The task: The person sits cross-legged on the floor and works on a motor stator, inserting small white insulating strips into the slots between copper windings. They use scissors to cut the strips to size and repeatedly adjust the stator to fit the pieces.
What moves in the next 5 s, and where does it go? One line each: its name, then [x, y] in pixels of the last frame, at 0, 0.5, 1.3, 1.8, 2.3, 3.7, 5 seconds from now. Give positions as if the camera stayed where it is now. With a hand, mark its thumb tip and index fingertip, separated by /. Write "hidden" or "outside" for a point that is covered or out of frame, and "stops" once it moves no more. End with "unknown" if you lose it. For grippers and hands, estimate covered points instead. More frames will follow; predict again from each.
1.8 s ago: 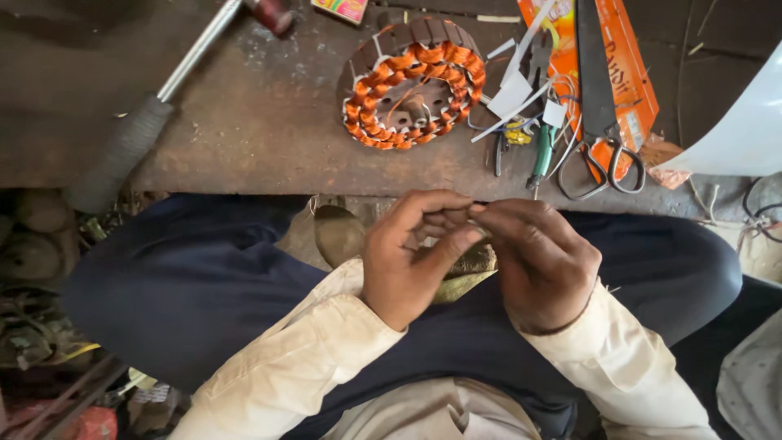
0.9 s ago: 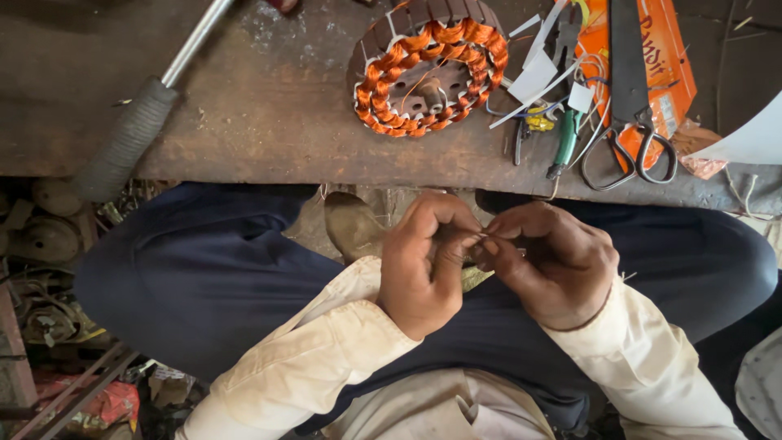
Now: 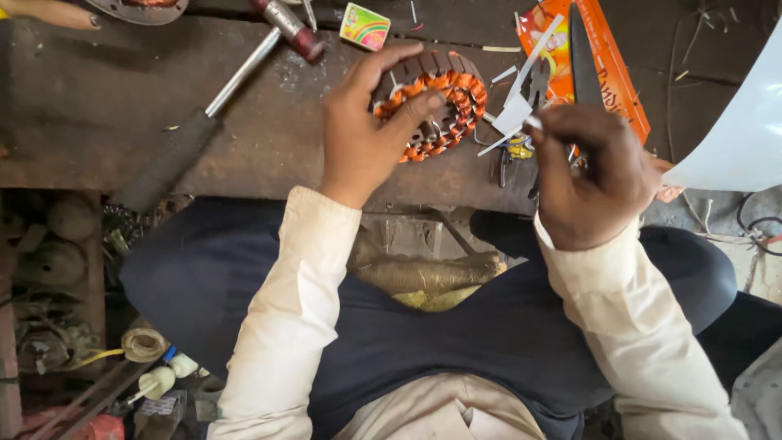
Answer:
motor stator with copper windings: [428, 108] [452, 173] [451, 170] [451, 171] [451, 174] [454, 174] [459, 169]
small folded white insulating strip: [534, 122] [484, 188] [470, 186] [469, 187] [475, 176] [482, 169] [486, 162]
left hand: [443, 98]/[416, 44] [453, 185]/[454, 137] [451, 188]/[456, 133] [452, 186]/[457, 133] [450, 192]/[445, 153] [448, 201]/[467, 202] [455, 189]/[467, 146]
right hand: [544, 124]/[558, 125] [489, 195]/[502, 200] [480, 184]/[484, 197] [478, 192]/[482, 196] [485, 191]/[490, 178] [488, 183]/[490, 172] [498, 165]/[487, 161]

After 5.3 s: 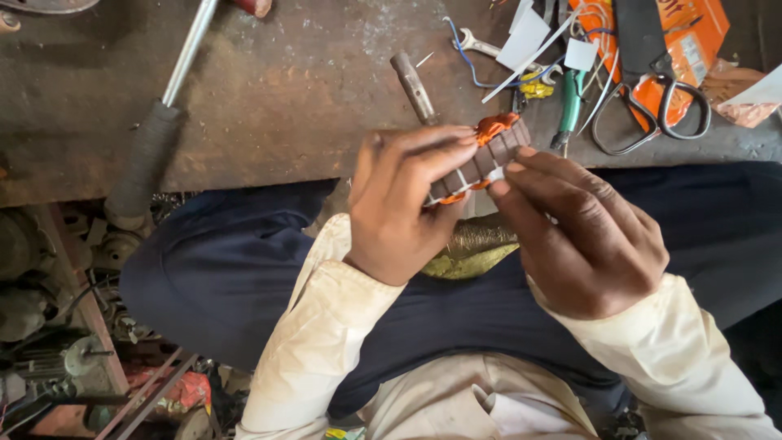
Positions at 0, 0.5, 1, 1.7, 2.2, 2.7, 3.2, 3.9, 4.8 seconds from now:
motor stator with copper windings: [467, 165] [468, 162] [431, 166] [446, 165] [447, 165] [441, 190] stops
small folded white insulating strip: [495, 175] [502, 169] [455, 180] [461, 182] [465, 184] hidden hidden hidden hidden
left hand: [463, 185]/[465, 146] [464, 183]/[460, 153] [454, 189]/[424, 140] [461, 191]/[431, 143] [458, 187]/[438, 144] [473, 247]/[454, 188] [475, 242]/[460, 187] [474, 255]/[451, 179] [473, 244]/[468, 194]
right hand: [528, 186]/[504, 178] [519, 180]/[502, 172] [469, 192]/[490, 151] [472, 197]/[497, 170] [467, 186]/[502, 174] [469, 245]/[503, 215] [475, 247]/[506, 217] [481, 261]/[512, 219] [479, 264]/[510, 201]

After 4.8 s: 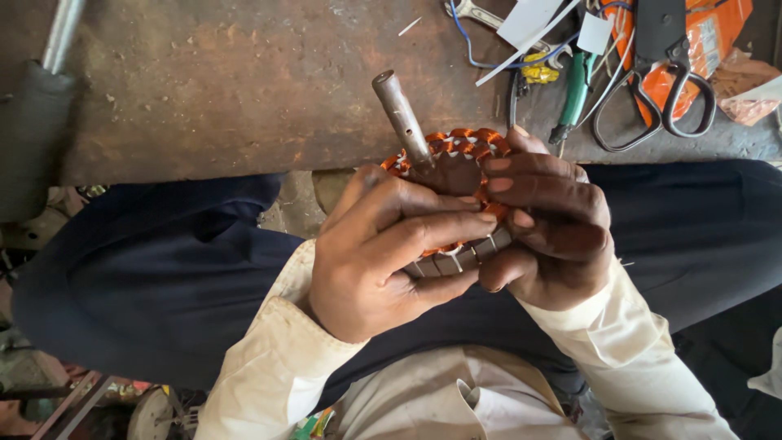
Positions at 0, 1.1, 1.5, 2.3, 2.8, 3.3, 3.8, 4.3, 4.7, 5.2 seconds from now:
motor stator with copper windings: [445, 203] [448, 227] [451, 228] [438, 224] [428, 199] [424, 135] [394, 95] [344, 67] [357, 88] [325, 218]
left hand: [476, 269]/[479, 223] [466, 301]/[492, 244] [469, 303]/[484, 242] [474, 311]/[461, 244] [472, 262]/[453, 178] [366, 165]/[364, 87] [278, 109]/[293, 33] [214, 72]/[210, 11] [427, 134]/[354, 41] [184, 374]/[290, 90]
right hand: [483, 295]/[522, 226] [470, 331]/[518, 270] [473, 332]/[527, 269] [504, 250]/[516, 251] [506, 218]/[512, 200] [490, 167]/[526, 81] [478, 156]/[520, 35] [463, 152]/[476, 66] [520, 140]/[534, 82] [548, 134]/[569, 87]

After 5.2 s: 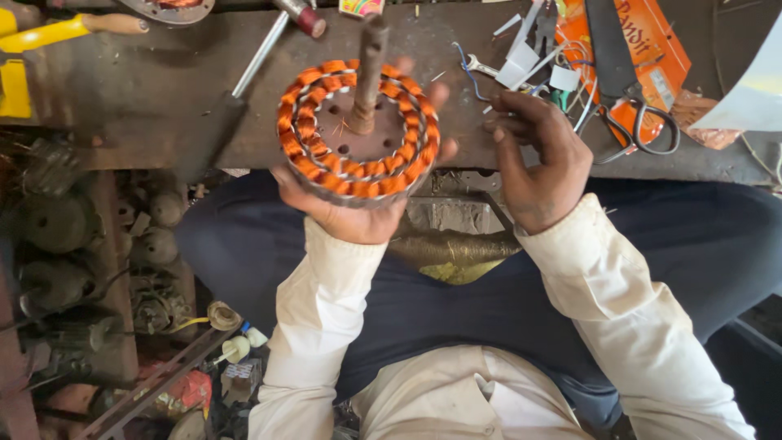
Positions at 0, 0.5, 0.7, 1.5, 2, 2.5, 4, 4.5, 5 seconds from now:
motor stator with copper windings: [358, 132] [373, 146] [364, 148] [396, 170] [352, 129] [387, 126] [434, 103] [442, 114] [452, 128]
left hand: [277, 185]/[351, 76] [265, 159]/[401, 89] [267, 157]/[397, 92] [289, 164]/[426, 92] [264, 160]/[358, 77] [448, 164]/[332, 103] unknown
right hand: [505, 130]/[508, 95] [513, 144]/[520, 119] [507, 152]/[514, 126] [426, 248]/[490, 139] [436, 206]/[500, 125] [455, 182]/[451, 138] [445, 131]/[488, 76] [386, 136]/[406, 87] [429, 173]/[452, 125]

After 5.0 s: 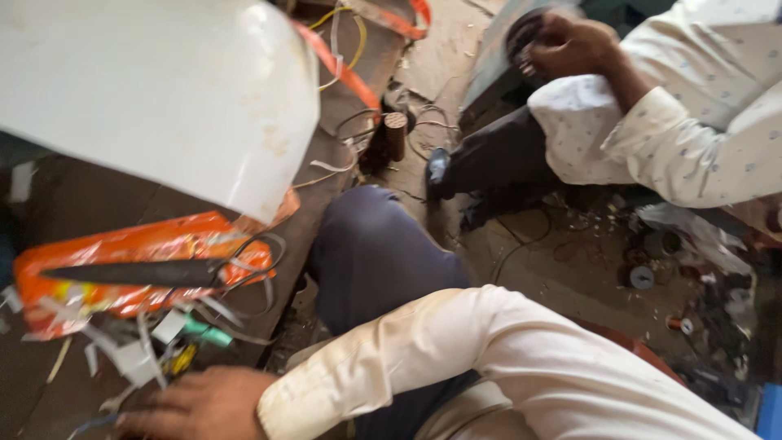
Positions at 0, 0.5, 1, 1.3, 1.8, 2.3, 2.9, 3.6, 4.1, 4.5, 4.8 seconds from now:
motor stator with copper windings: outside outside outside outside outside outside [166, 433] [173, 428] [173, 428] [176, 430] [171, 425]
right hand: [169, 438]/[123, 409] [229, 368]/[208, 364] [160, 429]/outside [196, 413]/outside [204, 395]/[192, 405] [215, 393]/[199, 416] [211, 398]/[198, 410] [221, 383]/[204, 400] [222, 381]/[201, 403] [224, 393]/[204, 407] [219, 375]/[205, 397]

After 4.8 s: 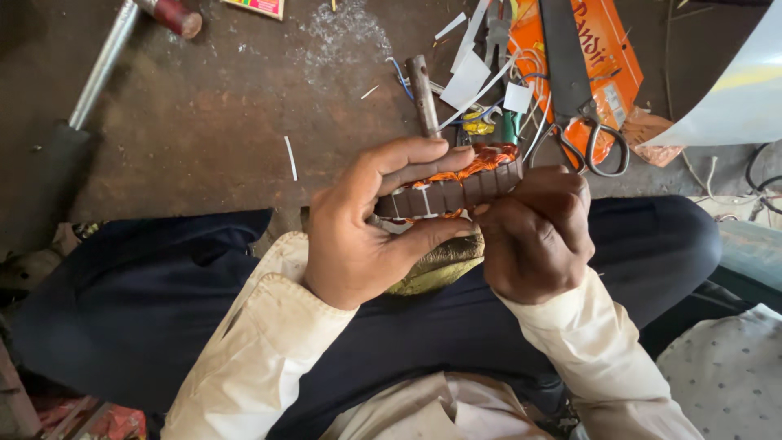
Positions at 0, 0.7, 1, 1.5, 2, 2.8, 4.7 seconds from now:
motor stator with copper windings: [447, 187] [442, 166] [445, 172] [447, 175] [432, 160] [395, 153] [421, 126]
large black scissors: [572, 98] [572, 98] [572, 98] [572, 98] [572, 98] [572, 98] [632, 101]
small square of white insulating paper: [517, 98] [517, 98] [517, 98] [517, 98] [517, 98] [517, 98] [392, 166]
left hand: [468, 228]/[431, 153] [446, 211]/[427, 209] [432, 203]/[423, 204] [429, 196]/[430, 190] [414, 208]/[395, 212] [397, 181]/[372, 173] [503, 233]/[508, 201]
right hand: [489, 201]/[491, 208] [467, 208]/[466, 214] [467, 201]/[470, 211] [479, 192]/[478, 202] [479, 193]/[460, 200] [477, 183]/[473, 157] [588, 159]/[670, 111]

